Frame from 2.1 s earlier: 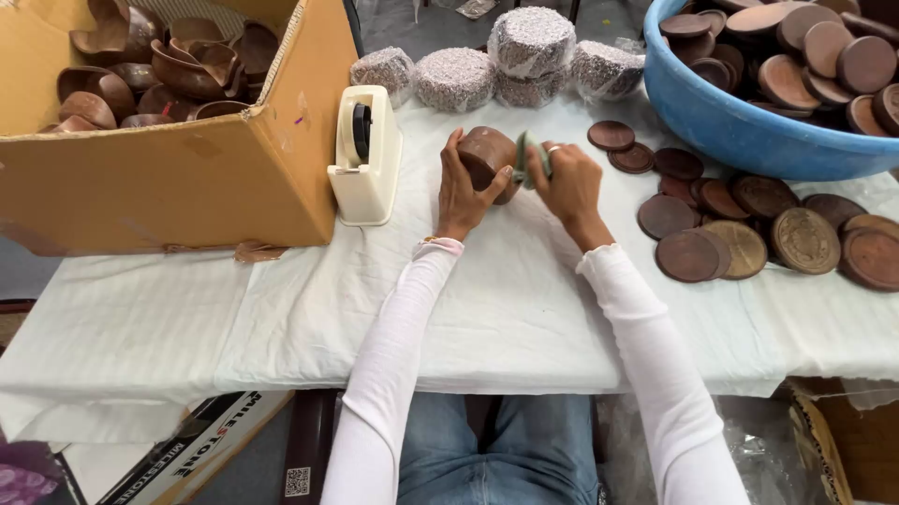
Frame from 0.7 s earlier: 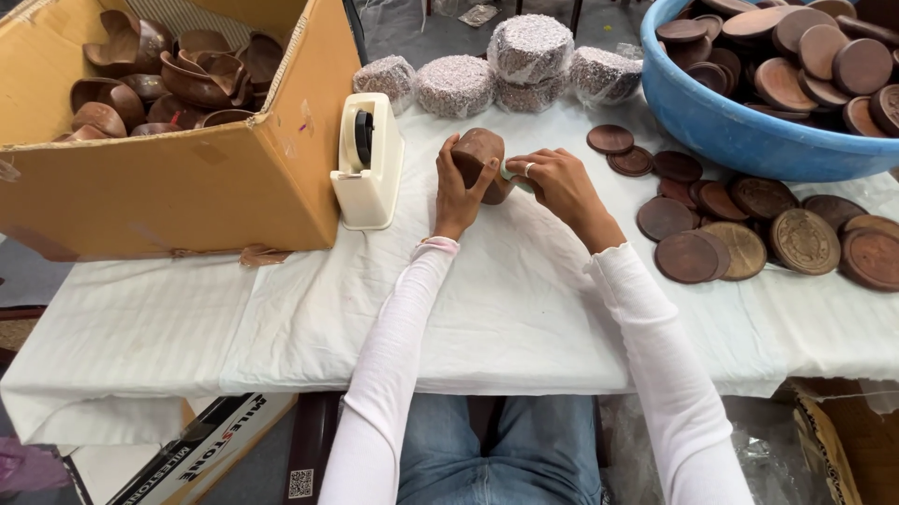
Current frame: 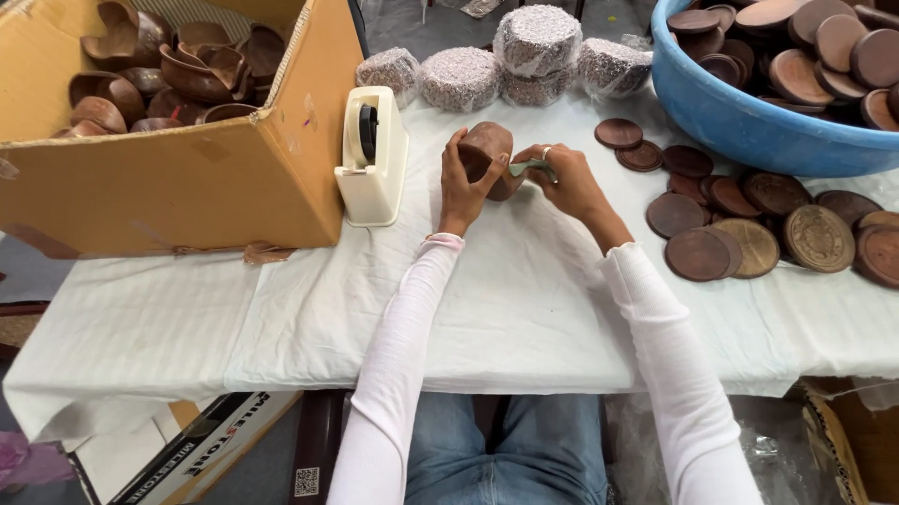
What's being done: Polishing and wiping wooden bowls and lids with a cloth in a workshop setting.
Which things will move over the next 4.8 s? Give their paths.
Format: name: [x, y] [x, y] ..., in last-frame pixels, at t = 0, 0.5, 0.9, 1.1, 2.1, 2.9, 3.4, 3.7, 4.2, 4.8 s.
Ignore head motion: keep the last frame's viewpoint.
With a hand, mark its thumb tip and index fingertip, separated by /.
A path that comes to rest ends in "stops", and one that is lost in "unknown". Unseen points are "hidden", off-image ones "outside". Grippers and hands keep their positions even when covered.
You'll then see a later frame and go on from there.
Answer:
small wooden bowl with cut-out side: [489, 157] [486, 158] [487, 153] [484, 151] [488, 153] [491, 153] [490, 151] [498, 150] [501, 152] [507, 159]
green cloth: [528, 168] [524, 173] [521, 179] [519, 178] [504, 177] [495, 192] [487, 185] [511, 176] [500, 183] [502, 183]
left hand: [504, 159]/[463, 126] [496, 155]/[466, 122] [500, 157]/[466, 117] [499, 157]/[463, 117] [470, 156]/[466, 138] [468, 157]/[461, 139] [466, 155]/[463, 139] [482, 157]/[473, 136] [483, 157]/[475, 146] [484, 158]/[479, 148]
right hand: [526, 175]/[517, 160] [527, 176]/[516, 159] [514, 177]/[510, 158] [512, 177]/[509, 160] [520, 186]/[508, 179] [489, 197]/[485, 175] [482, 194]/[488, 175] [526, 198]/[515, 178] [504, 199]/[498, 181] [508, 198]/[502, 184]

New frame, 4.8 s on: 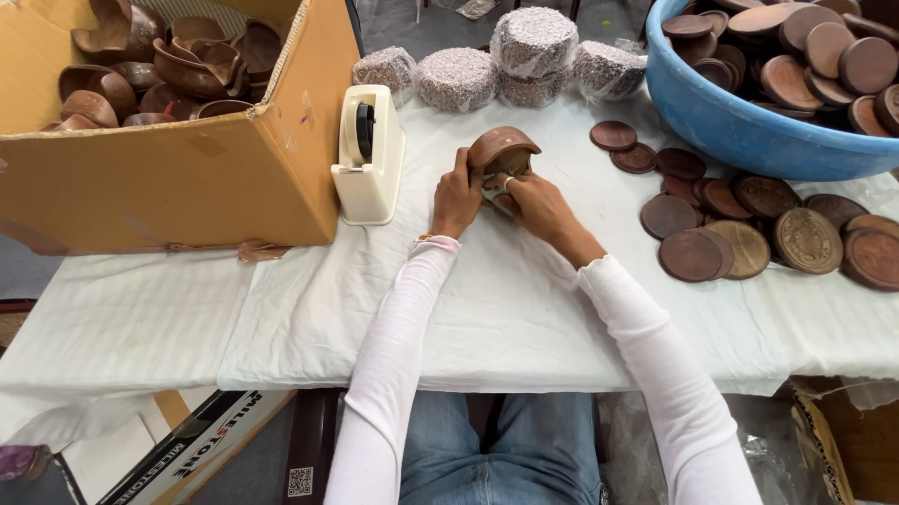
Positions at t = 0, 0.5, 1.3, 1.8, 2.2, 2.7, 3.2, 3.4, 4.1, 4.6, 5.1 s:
left hand: [479, 161]/[473, 151] [509, 181]/[493, 131] [507, 205]/[490, 129] stops
right hand: [502, 201]/[497, 187] [528, 197]/[523, 189] [502, 203]/[500, 177] [517, 194]/[515, 188] [520, 194]/[513, 189] [516, 188]/[500, 174] [505, 185]/[501, 173] [528, 185]/[526, 182] [527, 184]/[522, 177] [520, 183]/[518, 178] [515, 196]/[511, 182]

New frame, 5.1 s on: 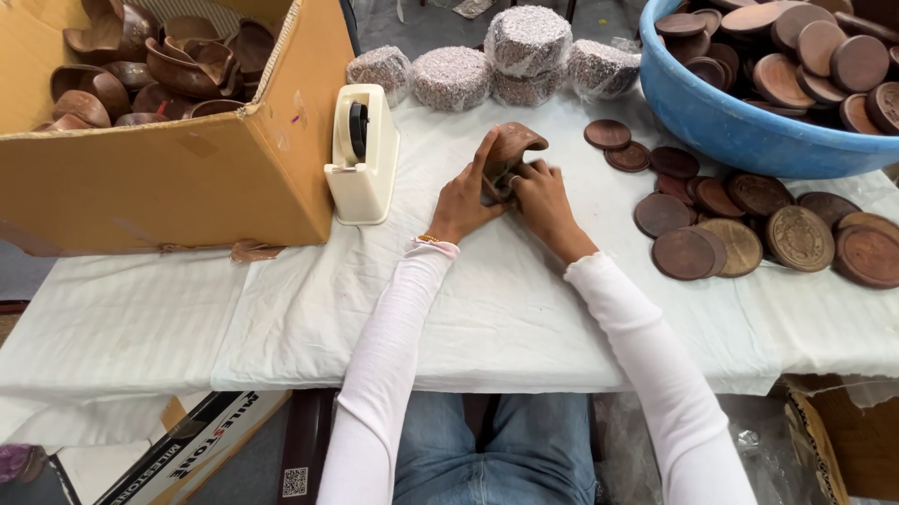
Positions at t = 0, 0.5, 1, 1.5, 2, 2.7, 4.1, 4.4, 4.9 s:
right hand: [513, 198]/[510, 184] [511, 197]/[504, 184] [507, 186]/[503, 176] [519, 198]/[518, 185] [528, 175]/[538, 157] [515, 198]/[507, 174] [519, 189]/[514, 180] [522, 187]/[515, 179] [505, 186]/[499, 175]

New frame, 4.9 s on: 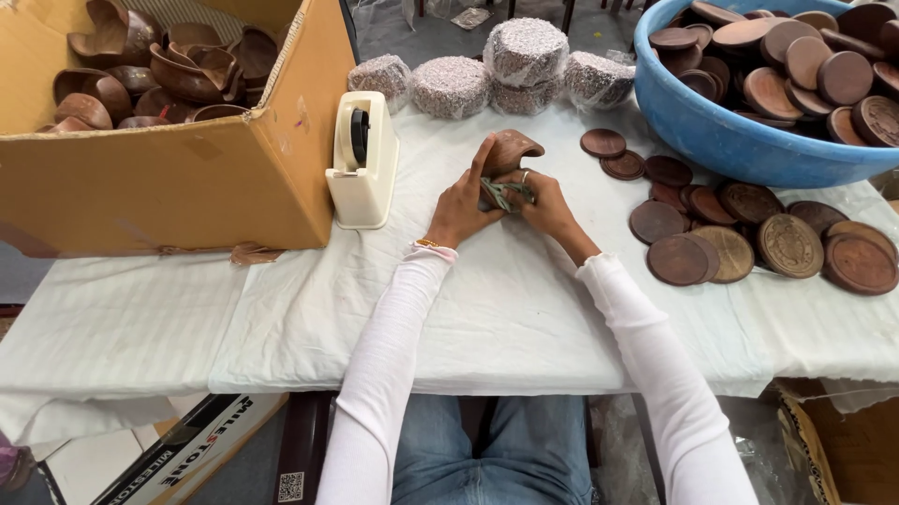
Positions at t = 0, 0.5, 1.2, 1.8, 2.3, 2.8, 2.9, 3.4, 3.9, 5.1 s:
green cloth: [504, 192] [505, 193] [538, 150] [518, 162] [508, 193] [508, 203] [511, 209] [519, 189] [516, 193] [532, 173]
left hand: [507, 209]/[486, 136] [505, 209]/[486, 136] [505, 198]/[464, 130] [494, 176]/[486, 138] [503, 177]/[476, 144] [491, 186]/[500, 144] [488, 185]/[501, 143] [498, 188]/[504, 142] stops
right hand: [503, 194]/[496, 183] [505, 193]/[496, 181] [542, 153]/[539, 138] [524, 185]/[515, 161] [522, 194]/[519, 192] [526, 210]/[520, 196] [513, 202]/[513, 196] [523, 203]/[528, 188] [524, 205]/[522, 192] [542, 183]/[541, 182]

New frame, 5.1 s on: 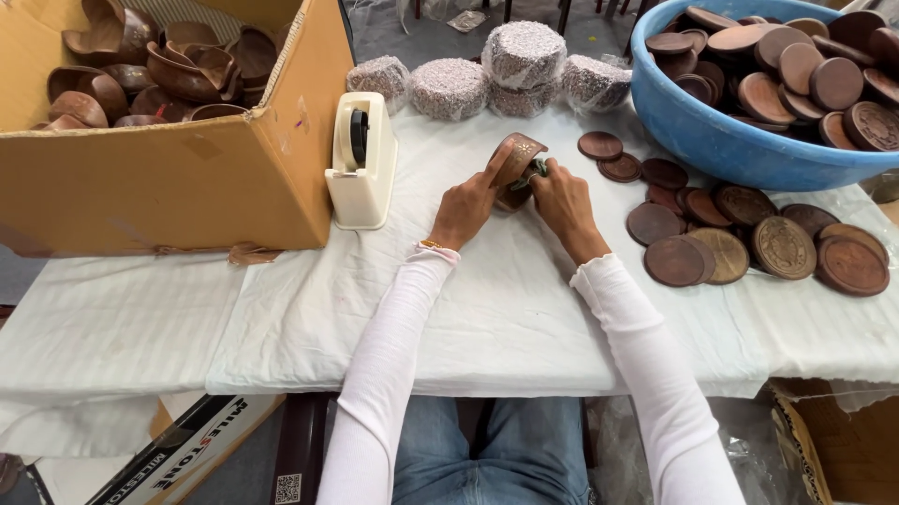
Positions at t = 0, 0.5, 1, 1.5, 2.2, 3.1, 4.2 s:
small wooden bowl with cut-out side: [513, 171] [511, 171] [512, 172] [513, 170] [511, 173] [514, 175] [518, 200]
green cloth: [530, 173] [535, 169] [516, 194] [513, 191] [512, 196] [508, 201] [522, 191]
left hand: [494, 187]/[502, 143] [490, 185]/[499, 142] [490, 184]/[502, 143] [491, 187]/[501, 143] [489, 185]/[498, 145] [489, 184]/[501, 146] [524, 232]/[496, 156]
right hand: [539, 183]/[538, 182] [535, 181]/[541, 187] [511, 210]/[522, 206] [524, 200]/[530, 195] [521, 204]/[527, 199] [513, 208]/[521, 205] [516, 192]/[522, 162]

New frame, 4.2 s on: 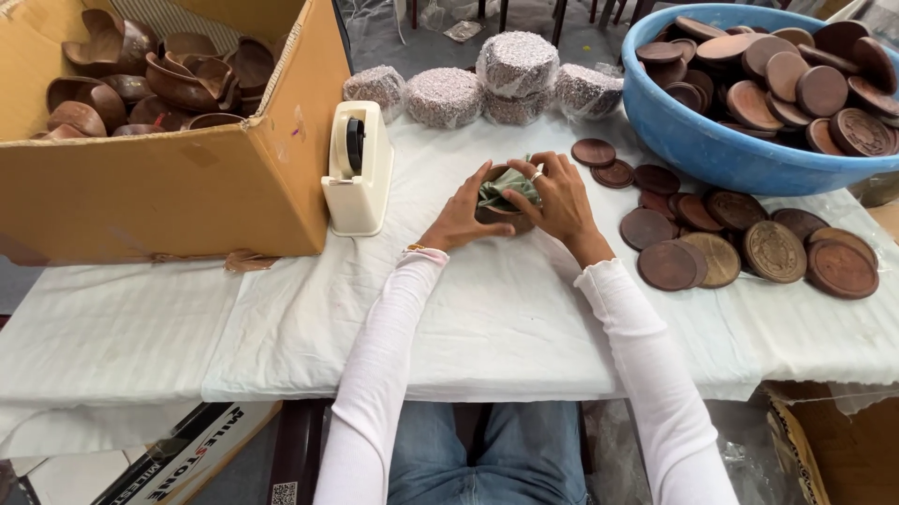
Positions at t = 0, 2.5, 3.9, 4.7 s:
small wooden bowl with cut-out side: [507, 201] [549, 96] [483, 180] [454, 144]
green cloth: [508, 189] [552, 91] [474, 190] [444, 161]
left hand: [513, 231]/[486, 158] [529, 191]/[520, 125] [505, 221]/[448, 150] [459, 190]/[436, 105]
right hand: [504, 191]/[510, 162] [682, 84]/[694, 24] [483, 187]/[477, 174] [465, 163]/[450, 154]

